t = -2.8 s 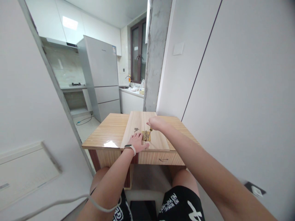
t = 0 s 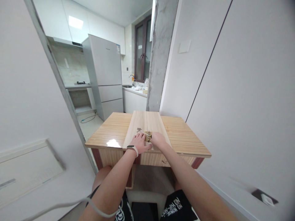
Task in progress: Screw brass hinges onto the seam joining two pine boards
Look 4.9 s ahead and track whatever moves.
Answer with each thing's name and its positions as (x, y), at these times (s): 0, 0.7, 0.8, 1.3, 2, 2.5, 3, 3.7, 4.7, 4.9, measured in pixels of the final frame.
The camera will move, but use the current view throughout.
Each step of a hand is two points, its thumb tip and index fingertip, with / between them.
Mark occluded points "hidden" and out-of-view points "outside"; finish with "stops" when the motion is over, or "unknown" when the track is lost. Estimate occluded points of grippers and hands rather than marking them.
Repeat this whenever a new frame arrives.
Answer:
yellow and black screwdriver: (149, 136) (144, 126) (143, 126) (155, 125) (162, 137) (164, 141) (127, 137) stops
pair of pine boards: (147, 127) (147, 127) (147, 127) (147, 127) (147, 127) (147, 127) (147, 127) (139, 126) (120, 125) (120, 124)
left hand: (152, 145)/(147, 136) (151, 144)/(147, 137) (151, 144)/(147, 136) (151, 144)/(147, 136) (151, 143)/(149, 138) (139, 140)/(137, 135) (134, 140)/(132, 137) (124, 139)/(121, 136) (99, 137)/(99, 134) (98, 137)/(99, 135)
right hand: (151, 138)/(152, 138) (143, 130)/(144, 129) (142, 130)/(143, 129) (154, 126)/(153, 127) (162, 137)/(163, 139) (167, 138)/(167, 138) (167, 142)/(167, 137) (157, 142)/(157, 137) (132, 140)/(133, 135) (132, 139)/(133, 135)

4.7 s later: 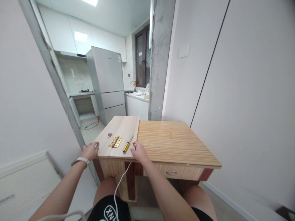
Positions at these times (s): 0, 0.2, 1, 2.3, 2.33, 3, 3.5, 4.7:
pair of pine boards: (120, 133) (119, 133) (120, 133) (120, 133) (120, 133) (120, 133) (127, 134) (154, 138)
left hand: (98, 147)/(99, 144) (97, 147)/(98, 144) (140, 154)/(142, 151) (102, 140)/(101, 137) (100, 141)/(98, 137) (98, 143)/(94, 145) (107, 144)/(102, 146) (139, 150)/(135, 146)
right hand: (132, 149)/(133, 144) (132, 149)/(133, 144) (169, 147)/(171, 148) (152, 144)/(153, 144) (149, 144)/(150, 143) (131, 146)/(130, 146) (140, 148)/(140, 149) (177, 154)/(174, 152)

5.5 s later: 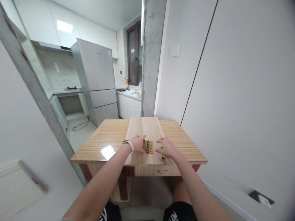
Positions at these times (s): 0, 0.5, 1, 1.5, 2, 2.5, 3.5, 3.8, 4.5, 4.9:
brass hinge: (148, 147) (147, 141) (148, 143) hidden hidden hidden hidden hidden hidden hidden
left hand: (145, 154)/(147, 136) (145, 154)/(148, 135) (145, 147)/(146, 145) (145, 135)/(144, 133) (147, 131)/(145, 129) (145, 128)/(144, 126) (145, 130)/(144, 128) (146, 130)/(146, 127) stops
right hand: (157, 150)/(157, 143) (152, 153)/(150, 139) (153, 151)/(152, 140) (151, 136)/(153, 135) (154, 133)/(155, 132) (155, 131)/(155, 129) (154, 133)/(153, 133) (150, 136)/(147, 135) (146, 139)/(145, 140) (156, 129)/(157, 128)

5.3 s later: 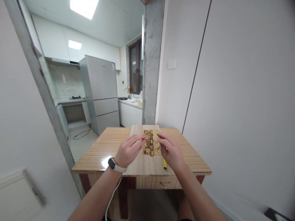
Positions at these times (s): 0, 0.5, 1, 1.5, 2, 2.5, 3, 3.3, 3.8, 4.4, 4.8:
brass hinge: (152, 142) (153, 142) (153, 140) (155, 141) (156, 140) (148, 142) (148, 145) (148, 145) (148, 154) (148, 153) (147, 152)
left hand: (142, 144)/(149, 143) (146, 145)/(151, 142) (143, 145)/(149, 140) (148, 144)/(153, 140) (145, 139)/(149, 138) (145, 142)/(145, 142) (146, 145)/(145, 146) (146, 145)/(145, 144) (145, 154)/(145, 153) (145, 158)/(147, 150) (144, 159)/(146, 148)
right hand: (161, 143)/(155, 141) (158, 145)/(156, 139) (163, 143)/(158, 138) (159, 145)/(157, 138) (162, 140)/(157, 139) (153, 143)/(152, 144) (151, 146)/(150, 147) (150, 145)/(152, 146) (152, 153)/(152, 154) (149, 157)/(149, 155) (149, 158)/(146, 153)

